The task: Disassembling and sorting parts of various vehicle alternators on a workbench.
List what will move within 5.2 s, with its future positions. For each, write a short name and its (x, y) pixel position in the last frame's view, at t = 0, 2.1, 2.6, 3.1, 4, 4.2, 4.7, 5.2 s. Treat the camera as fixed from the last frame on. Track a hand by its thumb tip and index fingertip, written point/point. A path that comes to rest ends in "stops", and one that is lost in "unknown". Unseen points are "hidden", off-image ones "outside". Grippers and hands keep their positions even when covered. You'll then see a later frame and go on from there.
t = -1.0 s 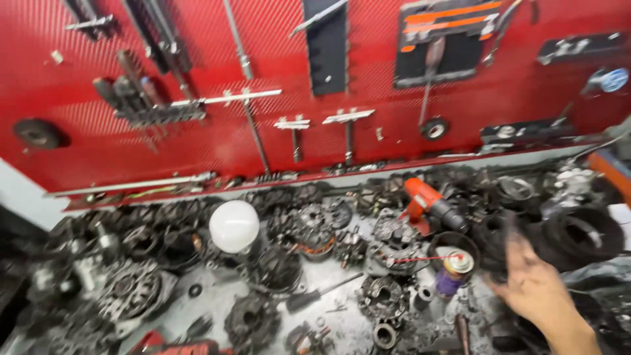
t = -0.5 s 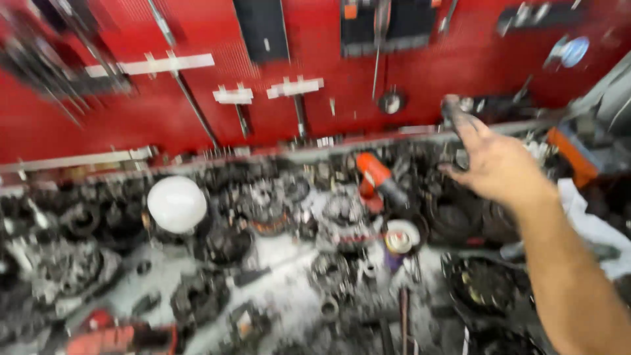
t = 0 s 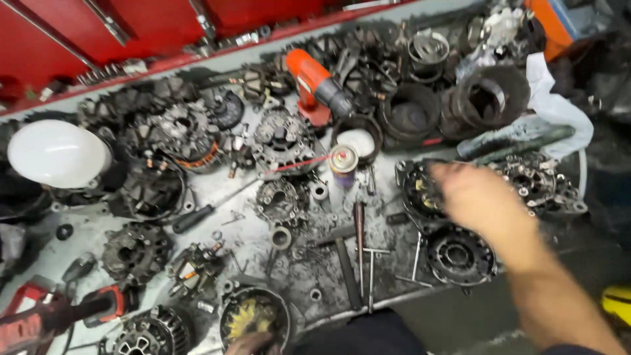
red bin of long bolts: hidden hidden hidden outside (305, 342) (299, 346) (297, 305) (328, 294)
small black round part: hidden hidden hidden hidden (399, 319) (403, 249) (390, 234) (414, 186)

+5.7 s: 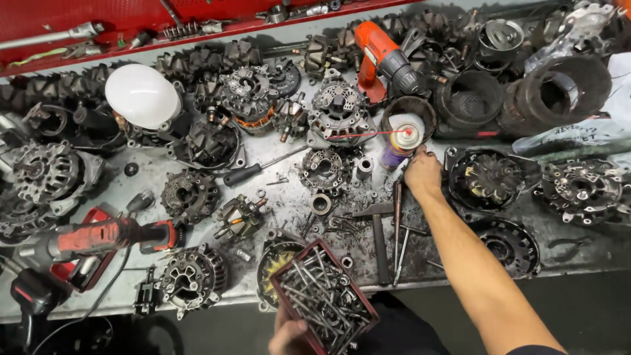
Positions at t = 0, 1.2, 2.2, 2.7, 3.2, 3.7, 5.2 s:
red bin of long bolts: (323, 299) (327, 302) (337, 312) (302, 327) (300, 331) (402, 301) (398, 274)
hammer with dark handle: (379, 237) (379, 237) (379, 237) (389, 225) (429, 226) stops
brown-handled chisel: (397, 217) (397, 217) (397, 217) (404, 208) (431, 202) stops
small black round part: hidden (416, 175) (404, 257) (399, 253) (395, 251) (475, 270) (440, 290)
left hand: (303, 330)/(301, 281) (303, 331)/(308, 281) (314, 338)/(318, 290) outside/(287, 314) outside/(285, 312) (380, 318)/(383, 285) (393, 318)/(402, 270)
right hand: (417, 162)/(419, 157) (415, 176)/(422, 164) (382, 275)/(374, 246) (387, 237)/(405, 235) (390, 252)/(405, 251) (460, 271)/(466, 269) (426, 284)/(425, 278)

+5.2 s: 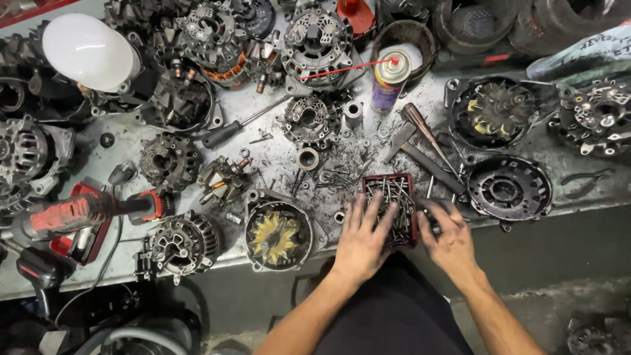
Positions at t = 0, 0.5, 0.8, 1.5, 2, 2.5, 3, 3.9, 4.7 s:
small black round part: (434, 221) (434, 252) (444, 247) (474, 253) (481, 248) (451, 226) (440, 222) (451, 223) hidden
left hand: (388, 252)/(394, 205) (394, 251)/(398, 212) (380, 233)/(374, 201) (330, 174)/(331, 176) (338, 159)/(338, 162) (381, 187)/(386, 187) (311, 163)/(308, 143) (295, 158)/(281, 155) (297, 154)/(294, 156)
right hand: (421, 217)/(418, 211) (418, 246)/(423, 231) (429, 243)/(436, 230) (457, 246)/(463, 242) (463, 243)/(467, 235) (435, 222)/(438, 216) (424, 219)/(430, 212) (434, 221)/(437, 216) (331, 162)/(331, 161)

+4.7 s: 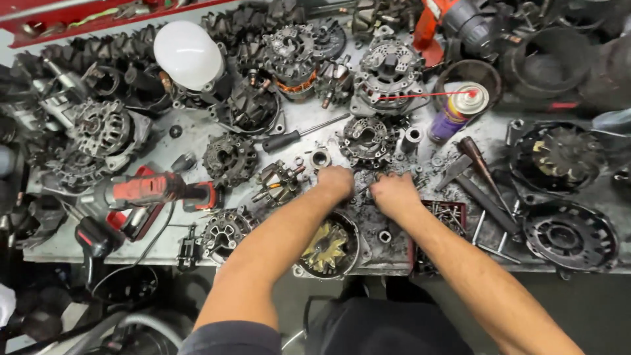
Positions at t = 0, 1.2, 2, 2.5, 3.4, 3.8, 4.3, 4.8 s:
short steel sleeve: (319, 159) (319, 159) (319, 159) hidden hidden (309, 167) (324, 162) (324, 162)
left hand: (346, 181)/(342, 182) (265, 230)/(275, 242) (289, 273)/(301, 277) (271, 287)/(281, 295) (241, 212)/(253, 208) (245, 203)/(257, 199) (248, 197)/(259, 195) (236, 205)/(248, 201)
right hand: (380, 194)/(379, 193) (338, 212)/(351, 204) (303, 184)/(308, 174) (297, 151)/(300, 151) (306, 182)/(303, 171) (318, 177)/(317, 173) (322, 187)/(321, 185) (321, 187)/(321, 175)

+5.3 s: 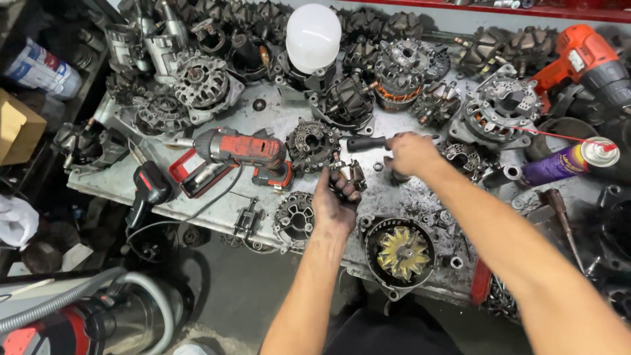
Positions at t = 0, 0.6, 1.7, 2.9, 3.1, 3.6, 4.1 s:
small black round part: hidden hidden (575, 345) hidden hidden (569, 279) (548, 233)
claw-pole rotor with shaft: (346, 177) (354, 196) (342, 179) stops
left hand: (322, 168)/(333, 179) (360, 180)/(374, 190) (547, 285)/(539, 282) (541, 305)/(552, 274) (534, 309)/(550, 277) (521, 332)/(545, 278) (523, 256)/(505, 238)
right hand: (387, 163)/(395, 154) (397, 188)/(392, 181) (556, 333)/(573, 324) (544, 294)/(557, 285) (550, 290)/(567, 267) (546, 264)/(555, 261) (543, 242)/(545, 230)

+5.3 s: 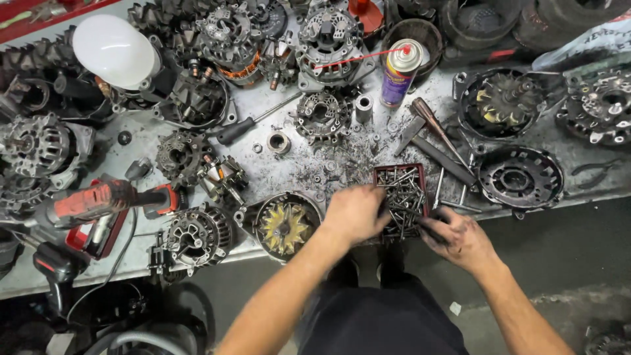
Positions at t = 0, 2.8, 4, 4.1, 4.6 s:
left hand: (385, 216)/(375, 201) (292, 103)/(285, 65) (295, 245)/(278, 194) (302, 256)/(276, 199) (293, 251)/(280, 200)

